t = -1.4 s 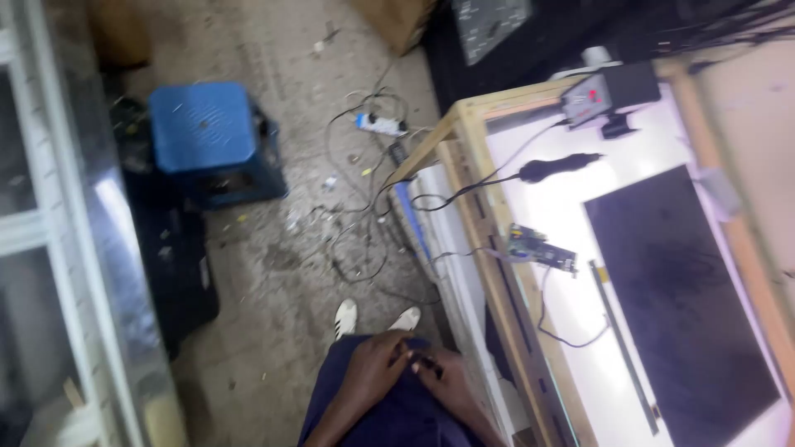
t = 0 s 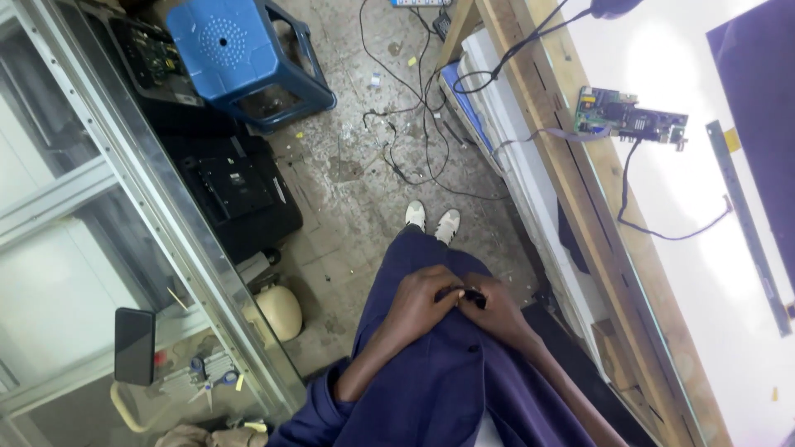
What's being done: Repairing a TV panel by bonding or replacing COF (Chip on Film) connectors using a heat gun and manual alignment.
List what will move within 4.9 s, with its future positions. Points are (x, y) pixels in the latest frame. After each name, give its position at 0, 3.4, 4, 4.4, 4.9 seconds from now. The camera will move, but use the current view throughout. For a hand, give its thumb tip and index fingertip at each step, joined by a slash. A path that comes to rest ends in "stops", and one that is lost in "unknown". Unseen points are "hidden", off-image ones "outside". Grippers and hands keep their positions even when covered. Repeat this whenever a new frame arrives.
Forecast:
black hot air gun handpiece: (614, 6) (614, 6) (614, 6) (614, 6) outside
small dark circuit board strip: (468, 297) (315, 82) outside (382, 0) (557, 298)
left hand: (463, 290)/(461, 288) (290, 65)/(295, 79) outside outside (665, 23)/outside
right hand: (456, 297)/(457, 295) outside outside outside (547, 293)/(543, 281)

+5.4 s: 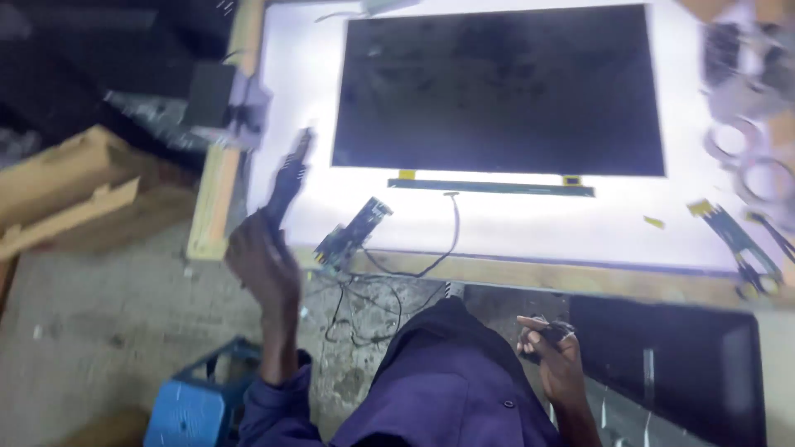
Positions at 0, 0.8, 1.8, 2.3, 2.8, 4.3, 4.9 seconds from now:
black hot air gun handpiece: (288, 184) (470, 227) hidden hidden (304, 137) (534, 193) (535, 193)
small dark circuit board strip: (547, 338) (496, 234) (574, 279) (560, 256) (613, 240) (620, 208) (620, 207)
left hand: (278, 224)/(269, 210) (490, 288)/(495, 281) unknown
right hand: (526, 336)/(516, 322) (484, 215)/(493, 240) (561, 299)/(540, 300) (549, 251)/(535, 257) (615, 227)/(601, 228) (619, 200)/(611, 210) (618, 197)/(612, 209)

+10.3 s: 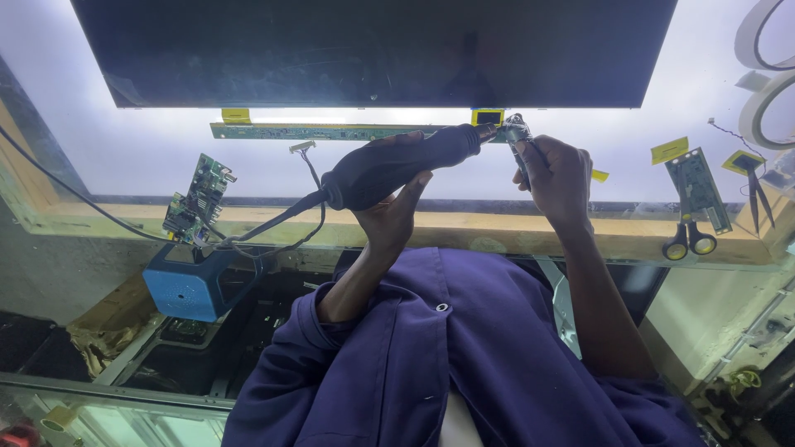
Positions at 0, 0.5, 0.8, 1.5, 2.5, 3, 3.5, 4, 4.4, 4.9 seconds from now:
small dark circuit board strip: (522, 155) (521, 156) (521, 156) (519, 165) (513, 170) (512, 170) (511, 173) stops
left hand: (431, 166)/(412, 143) (431, 167)/(409, 144) (431, 167)/(408, 145) (431, 169)/(409, 148) (430, 170)/(405, 148) (429, 170)/(406, 152) (430, 173)/(403, 150) (429, 175)/(406, 154) stops
right hand: (526, 141)/(519, 167) (526, 143)/(519, 168) (525, 144)/(518, 169) (519, 146)/(510, 164) (514, 149)/(501, 167) (512, 150)/(503, 167) (510, 152)/(502, 171) stops

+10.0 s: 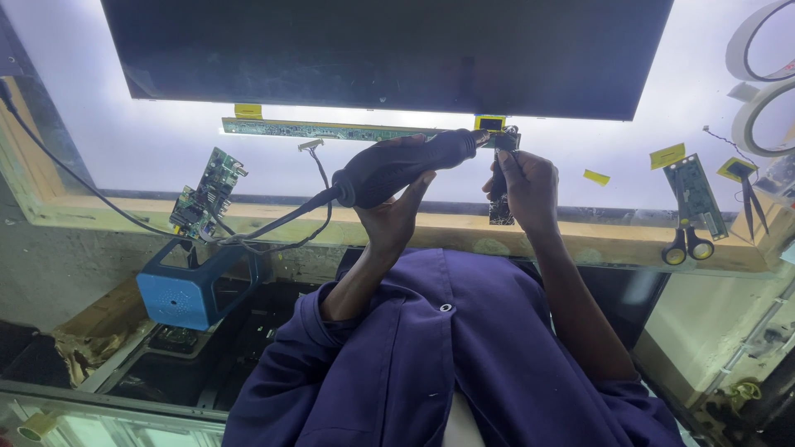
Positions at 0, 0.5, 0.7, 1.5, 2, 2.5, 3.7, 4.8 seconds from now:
left hand: (434, 166)/(412, 150) (434, 166)/(412, 151) (432, 167)/(410, 152) (431, 164)/(414, 155) (430, 168)/(413, 153) (431, 169)/(410, 154) (426, 174)/(389, 145) (422, 175)/(385, 146)
right hand: (504, 153)/(492, 172) (502, 155)/(491, 174) (500, 158)/(491, 177) (499, 155)/(489, 173) (497, 154)/(488, 173) (494, 154)/(486, 175) (487, 156)/(482, 179) (483, 156)/(479, 182)

